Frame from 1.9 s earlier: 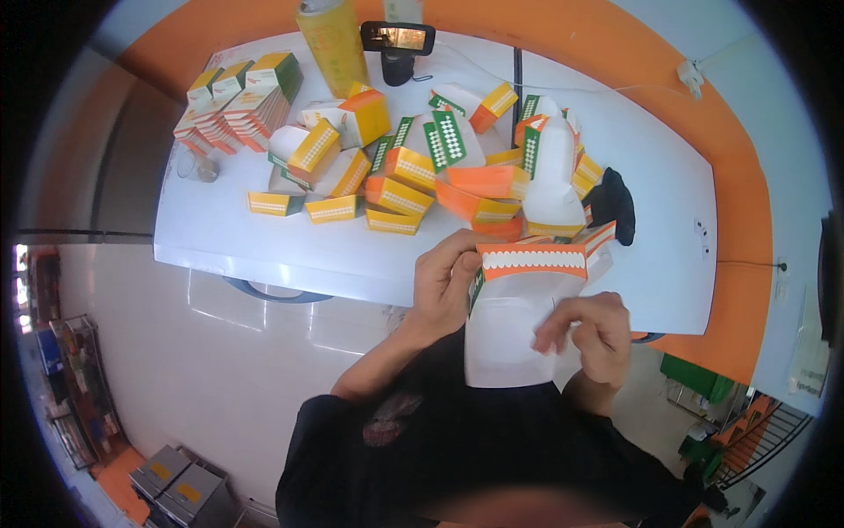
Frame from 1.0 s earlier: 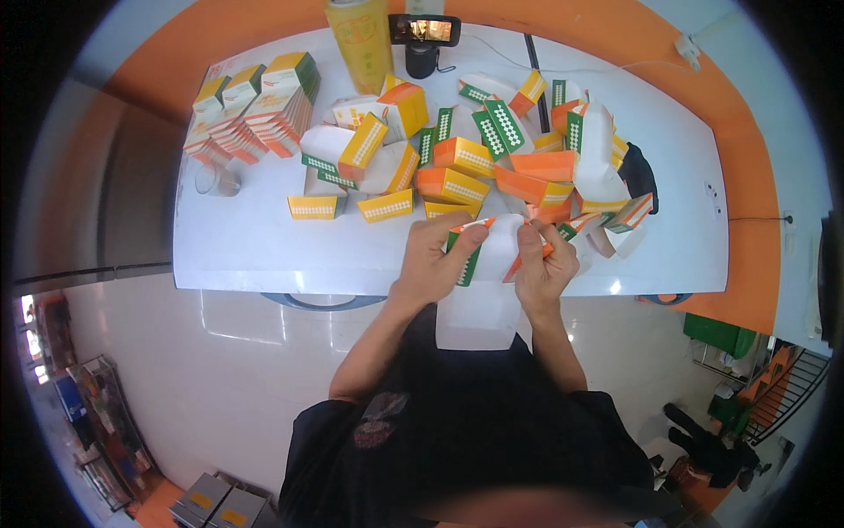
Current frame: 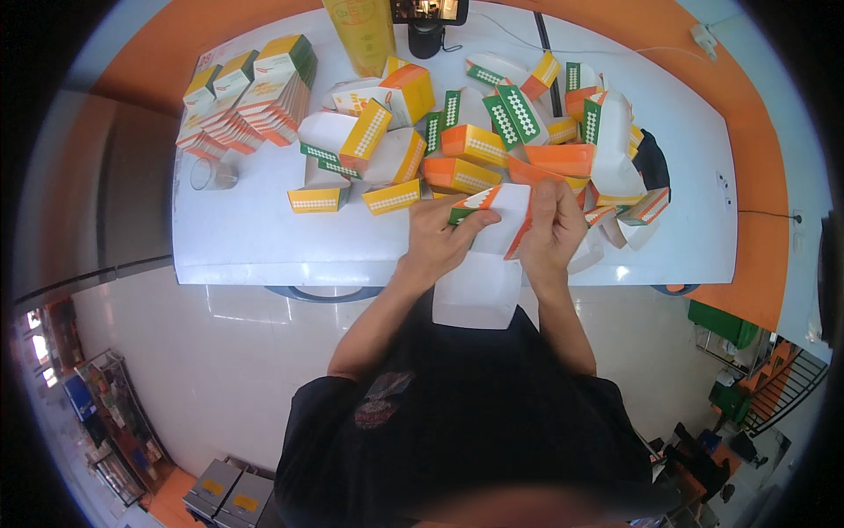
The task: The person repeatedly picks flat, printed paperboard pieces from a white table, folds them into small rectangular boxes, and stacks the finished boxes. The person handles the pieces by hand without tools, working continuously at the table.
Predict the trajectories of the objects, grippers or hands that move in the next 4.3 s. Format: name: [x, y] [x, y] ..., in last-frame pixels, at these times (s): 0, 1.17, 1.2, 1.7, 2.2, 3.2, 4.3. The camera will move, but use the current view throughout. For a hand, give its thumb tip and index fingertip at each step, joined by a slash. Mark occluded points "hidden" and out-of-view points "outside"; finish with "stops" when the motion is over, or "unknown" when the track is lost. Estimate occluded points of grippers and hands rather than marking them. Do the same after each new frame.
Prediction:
printed paperboard box (growing nested stack): [485, 251] [308, 316] [310, 313] [342, 276] [355, 276] [357, 282] [333, 292]
printed paperboard box: [320, 191] [302, 251] [302, 256] [345, 273] [360, 275] [360, 277] hidden
printed paperboard box: [343, 139] [343, 139] [343, 139] [343, 139] [343, 139] [343, 139] [329, 158]
left hand: [493, 212]/[487, 206] [272, 315]/[282, 285] [273, 308]/[285, 281] [313, 281]/[324, 260] [331, 269]/[348, 250] [327, 281]/[345, 262] [298, 301]/[315, 250]
right hand: [540, 185]/[535, 213] [306, 264]/[298, 251] [312, 273]/[301, 260] [379, 327]/[371, 315] [387, 338]/[383, 324] [398, 338]/[392, 324] [347, 170]/[321, 170]

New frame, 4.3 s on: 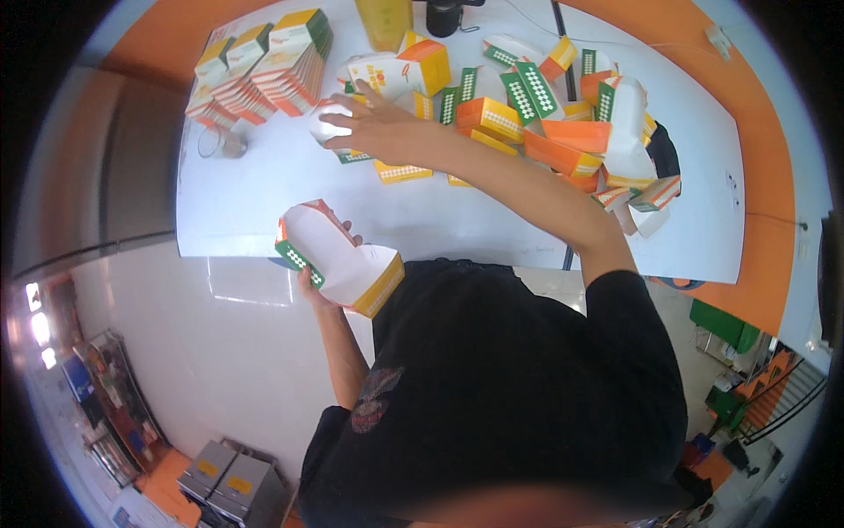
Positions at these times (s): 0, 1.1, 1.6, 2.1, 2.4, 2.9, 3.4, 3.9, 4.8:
printed paperboard box (growing nested stack): [339, 261] [359, 266] [353, 265] [358, 256] [358, 247] [368, 259] [353, 271] [358, 249] [368, 256]
printed paperboard box: [343, 125] [390, 269] hidden hidden hidden hidden hidden hidden hidden
printed paperboard box: [407, 124] [407, 124] [373, 133] [320, 174] [356, 235] hidden hidden hidden hidden
printed paperboard box: [402, 170] [402, 170] [402, 170] [402, 170] [402, 170] [402, 170] [326, 186] [364, 240] [378, 246]
left hand: [303, 268]/[322, 219] [343, 268]/[370, 226] [326, 275]/[347, 219] [320, 243]/[331, 211] [329, 247]/[345, 208] [339, 270]/[353, 228] [315, 266]/[332, 231] [327, 248]/[357, 220] [338, 252]/[363, 206]
right hand: [360, 137]/[334, 136] [407, 324]/[390, 308] [414, 130]/[404, 126] [379, 241]/[360, 225] [399, 316]/[401, 301] [418, 245]/[418, 234] [363, 239]/[353, 228] [397, 308]/[392, 296] [405, 326]/[396, 310]

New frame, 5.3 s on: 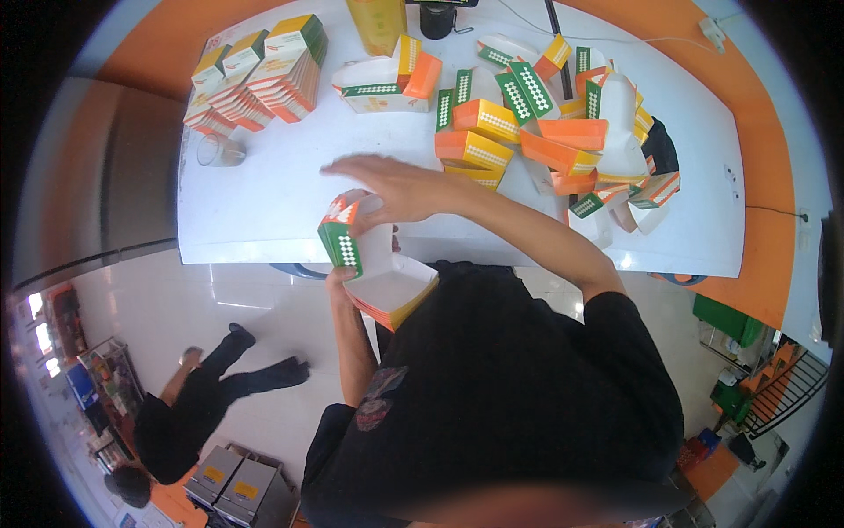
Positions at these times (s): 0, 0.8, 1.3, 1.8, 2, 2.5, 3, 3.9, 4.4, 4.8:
printed paperboard box (growing nested stack): [376, 264] [339, 260] [330, 241] [330, 233] [336, 231] [348, 226] [337, 214] [379, 247] [383, 245] [402, 248]
printed paperboard box: [392, 91] [380, 86] [313, 107] [326, 207] [341, 215] hidden hidden hidden hidden hidden
printed paperboard box: [377, 69] [377, 69] [377, 69] [377, 69] [377, 69] [377, 69] [338, 95] [395, 239] hidden hidden
left hand: [350, 273]/[370, 230] [313, 263]/[317, 205] [330, 236]/[302, 227] [352, 242]/[296, 220] [370, 241]/[315, 217] [362, 244]/[350, 238] [331, 223]/[319, 207] [362, 239]/[375, 217] [354, 246]/[366, 225] [374, 233]/[389, 205]
right hand: [345, 220]/[339, 175] [383, 98]/[374, 87] [356, 141]/[349, 124] [334, 253]/[335, 221] [354, 269]/[345, 233] [355, 124]/[336, 114] [348, 171]/[337, 153] [416, 309]/[398, 281] [402, 279]/[398, 270] [349, 174]/[371, 170]

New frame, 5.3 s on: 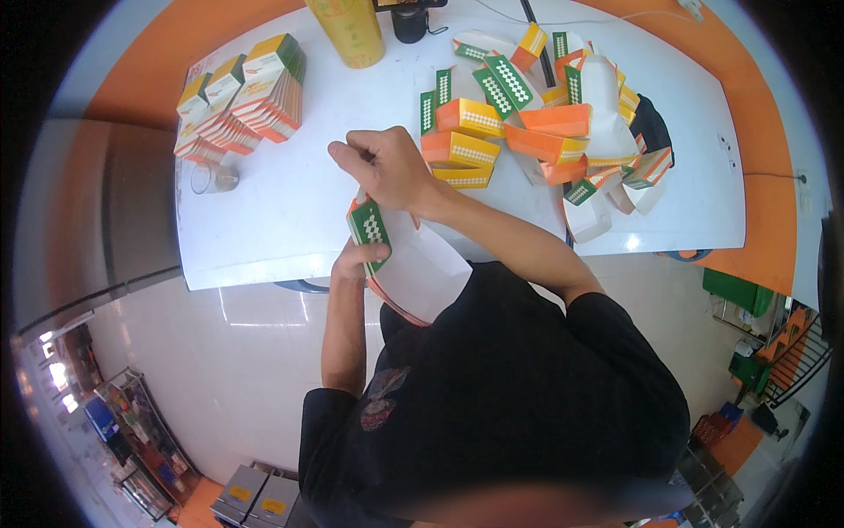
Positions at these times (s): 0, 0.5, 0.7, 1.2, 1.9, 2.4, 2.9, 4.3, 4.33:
printed paperboard box (growing nested stack): [405, 257] [353, 233] [340, 217] [346, 220] [341, 234] [372, 253] [388, 245] [365, 250] [365, 250]
printed paperboard box: [467, 110] [467, 110] [467, 110] [462, 106] [346, 207] [390, 244] hidden hidden hidden
printed paperboard box: [458, 145] [458, 145] [458, 145] [458, 145] [458, 145] [458, 145] [458, 145] [371, 244] [369, 242]
left hand: [380, 253]/[396, 192] [333, 233]/[315, 184] [351, 223]/[275, 205] [357, 246]/[340, 222] [337, 238]/[303, 205] [373, 264]/[341, 217] [388, 243]/[350, 184] [349, 251]/[353, 224] [350, 251]/[354, 224]
right hand: [337, 154]/[361, 170] [360, 232]/[345, 186] [393, 261]/[370, 241] [443, 116]/[454, 103] [374, 252]/[347, 249] [409, 300]/[400, 275] [353, 180]/[339, 166] [394, 275]/[386, 264] [388, 259]/[380, 248]

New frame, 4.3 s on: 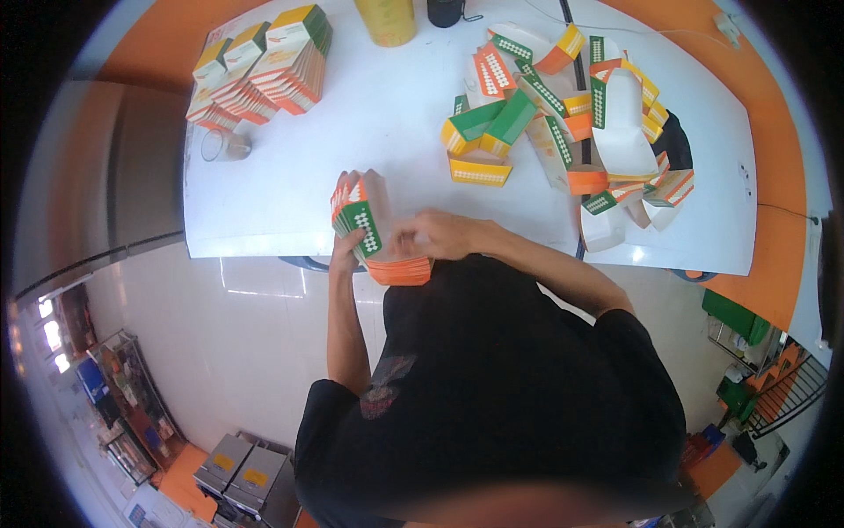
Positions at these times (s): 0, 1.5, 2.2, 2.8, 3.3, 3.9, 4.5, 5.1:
printed paperboard box (growing nested stack): [376, 234] [392, 245] [386, 234] [406, 241] [377, 238] [361, 235] [371, 239] [381, 232]
printed paperboard box: [506, 108] [358, 168] [388, 224] hidden hidden hidden hidden hidden
printed paperboard box: [473, 124] [473, 124] [473, 124] [473, 124] [391, 110] [395, 124] [357, 186] [389, 221]
left hand: [360, 233]/[366, 205] [342, 215]/[349, 185] [358, 223]/[366, 200] [369, 223]/[376, 195] [345, 237]/[352, 186] [337, 237]/[327, 204] [352, 234]/[346, 210] [372, 240]/[353, 202]
right hand: [401, 247]/[393, 234] [420, 221]/[401, 222] [427, 258]/[421, 261] [359, 161]/[360, 159] [349, 150]/[347, 128] [418, 142]/[412, 136] [384, 237]/[377, 227] [395, 227]/[396, 219]

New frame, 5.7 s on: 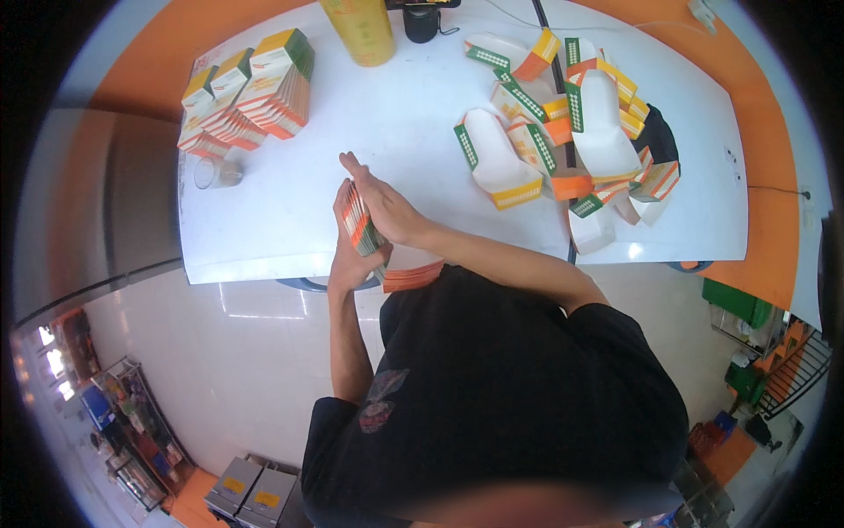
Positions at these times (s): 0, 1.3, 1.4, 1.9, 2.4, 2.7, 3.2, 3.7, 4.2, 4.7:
printed paperboard box (growing nested stack): [385, 247] [393, 261] [392, 262] [388, 248] [403, 249] [408, 248] [386, 260] [388, 255] [371, 247] [371, 252]
printed paperboard box: [498, 158] [381, 199] [376, 200] [389, 237] hidden hidden hidden hidden hidden hidden
printed paperboard box: [545, 157] [545, 157] [545, 157] [545, 157] [545, 157] [545, 157] [533, 150] [492, 130] [373, 210] [371, 237]
left hand: [386, 248]/[350, 187] [357, 240]/[367, 217] [355, 239]/[366, 216] [366, 245]/[371, 221] [370, 229]/[374, 189] [374, 225]/[375, 179] [357, 251]/[350, 196] [361, 242]/[345, 191] [396, 241]/[321, 208] [398, 264]/[323, 229]
right hand: [356, 177]/[346, 159] [406, 250]/[419, 248] [402, 254]/[417, 252] [399, 255]/[401, 252] [318, 172]/[350, 180] [316, 165]/[342, 168] [533, 175]/[547, 135] [494, 141]/[505, 120] [373, 246]/[374, 213] [392, 286]/[367, 235]

